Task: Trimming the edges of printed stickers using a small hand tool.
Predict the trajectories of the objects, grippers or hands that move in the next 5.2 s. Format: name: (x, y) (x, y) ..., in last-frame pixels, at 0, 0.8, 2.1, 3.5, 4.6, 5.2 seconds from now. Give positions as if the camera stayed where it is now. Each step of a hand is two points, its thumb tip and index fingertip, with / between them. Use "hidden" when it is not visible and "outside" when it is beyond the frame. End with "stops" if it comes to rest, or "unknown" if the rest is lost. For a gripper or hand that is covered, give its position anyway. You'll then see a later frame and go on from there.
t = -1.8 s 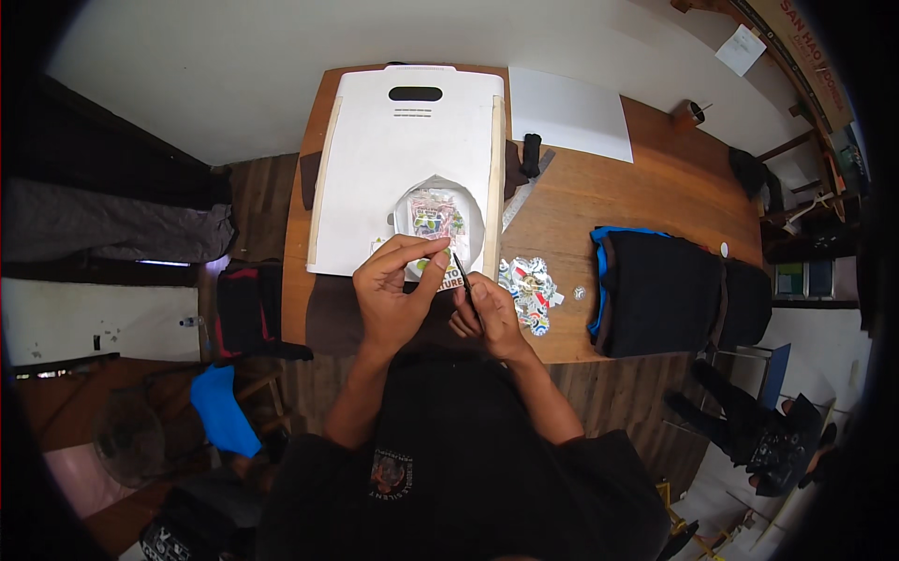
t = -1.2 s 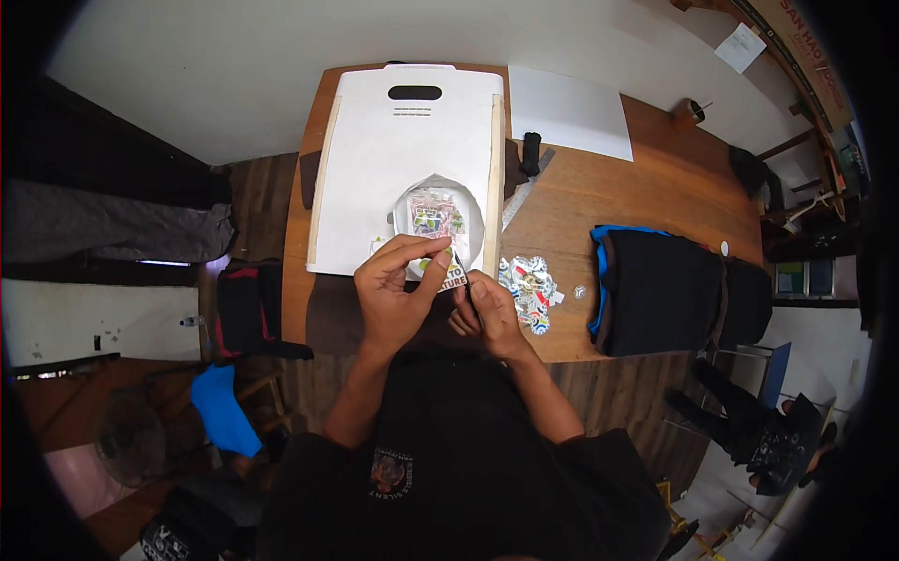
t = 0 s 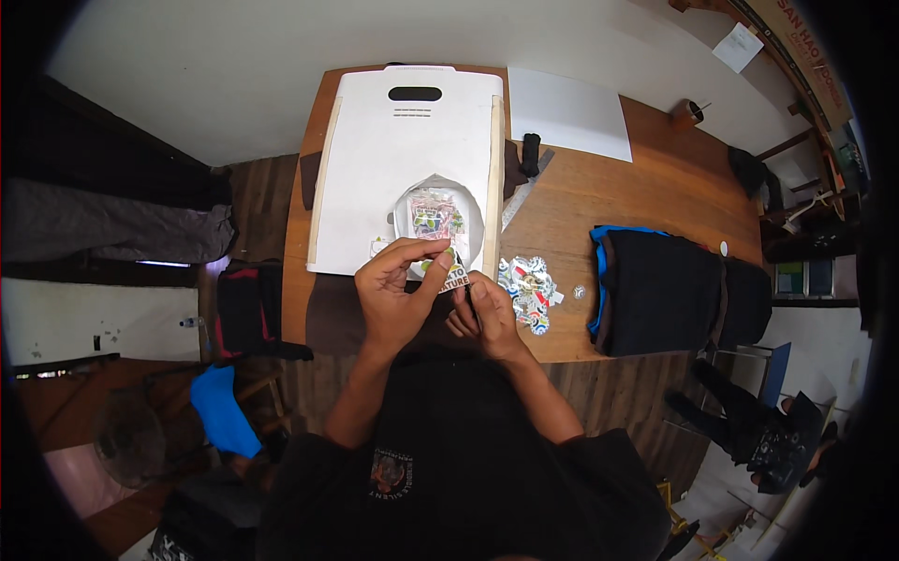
green and white printed sticker with lettering: (449, 272) (433, 284) (393, 297) (417, 265) stops
small black thread snips: hidden (457, 299) (413, 323) (428, 297) stops
left hand: (439, 254)/(437, 235) (426, 274)/(428, 255) (391, 288)/(395, 268) (418, 257)/(420, 240) stops

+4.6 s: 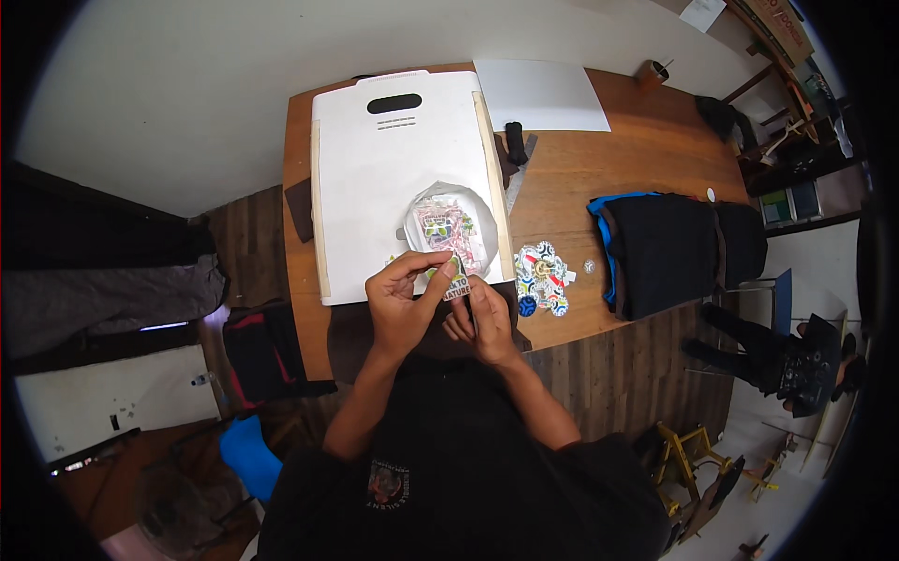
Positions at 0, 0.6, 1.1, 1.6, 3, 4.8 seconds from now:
green and white printed sticker with lettering: (452, 279) (454, 278) (448, 270) (445, 274) (432, 267) (432, 266)
small black thread snips: (469, 304) (467, 305) (478, 282) (486, 266) (477, 278) (462, 295)
left hand: (450, 271)/(449, 254) (453, 270)/(451, 253) (449, 263)/(449, 247) (448, 270)/(436, 235) (444, 278)/(444, 258) (439, 275)/(436, 257)
right hand: (471, 284)/(452, 302) (472, 281)/(449, 295) (490, 277)/(461, 290) (491, 263)/(463, 272) (488, 274)/(460, 282) (467, 287)/(446, 306)

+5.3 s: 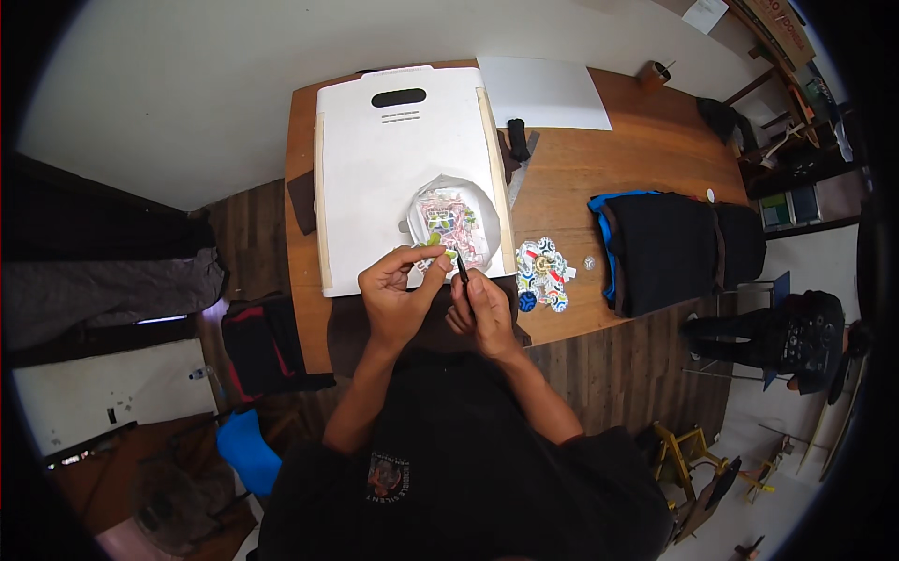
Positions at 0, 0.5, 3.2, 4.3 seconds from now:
small black thread snips: (466, 283) hidden (463, 286) (491, 273)
left hand: (444, 265)/(441, 247) (443, 264)/(440, 245) (445, 263)/(441, 248) (446, 261)/(423, 254)

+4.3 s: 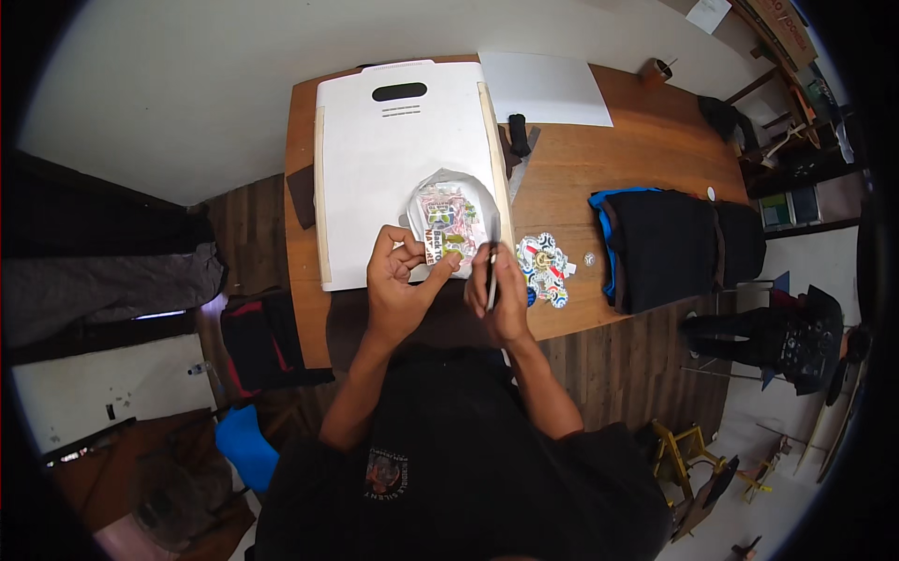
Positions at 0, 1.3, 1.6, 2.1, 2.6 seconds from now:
small black thread snips: (492, 266) (495, 233) (500, 238) (469, 297) (467, 291)
left hand: (446, 254)/(423, 248) (434, 260)/(435, 238) (438, 257)/(439, 230) stops
right hand: (503, 249)/(476, 258) (464, 235)/(461, 242) (505, 240)/(473, 246) (474, 299)/(449, 305) (473, 292)/(448, 302)

